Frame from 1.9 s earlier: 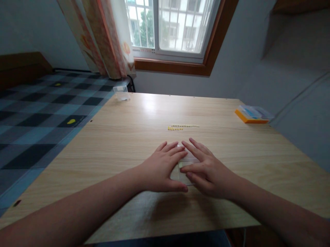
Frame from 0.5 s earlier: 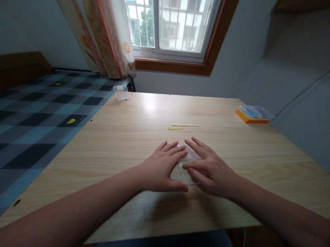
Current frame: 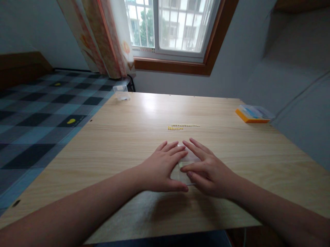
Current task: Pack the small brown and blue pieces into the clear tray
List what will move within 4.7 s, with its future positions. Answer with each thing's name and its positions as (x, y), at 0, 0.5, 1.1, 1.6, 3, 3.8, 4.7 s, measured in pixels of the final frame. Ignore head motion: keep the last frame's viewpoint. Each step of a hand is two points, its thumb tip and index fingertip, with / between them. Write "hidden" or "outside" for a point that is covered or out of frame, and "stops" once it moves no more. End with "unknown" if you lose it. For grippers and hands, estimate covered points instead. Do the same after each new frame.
right hand: (192, 174)/(181, 173) (190, 174)/(180, 172) (190, 174)/(181, 173) (192, 169)/(182, 167) (200, 141)/(192, 140) (171, 124)/(170, 122) (169, 120)/(169, 120)

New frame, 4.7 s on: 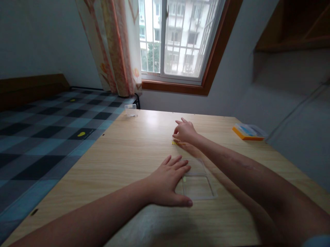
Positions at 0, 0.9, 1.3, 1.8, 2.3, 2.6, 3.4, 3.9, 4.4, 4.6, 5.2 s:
small pale yellow-brown piece: (174, 137) (192, 187) (188, 185) (187, 183) stops
small pale yellow-brown piece: hidden (178, 141) (178, 141) (178, 141) (178, 141) (178, 141) (178, 141) (178, 141) (178, 141) (177, 141) (191, 158)
right hand: (174, 135)/(174, 135) (196, 185)/(196, 191) (195, 189)/(193, 194) (193, 188)/(191, 191) (190, 189)/(191, 193) (192, 188)/(191, 193) (192, 183)/(194, 189) (199, 156)/(195, 158) (178, 137)/(178, 138) (178, 140)/(177, 141) (194, 157)/(191, 159)

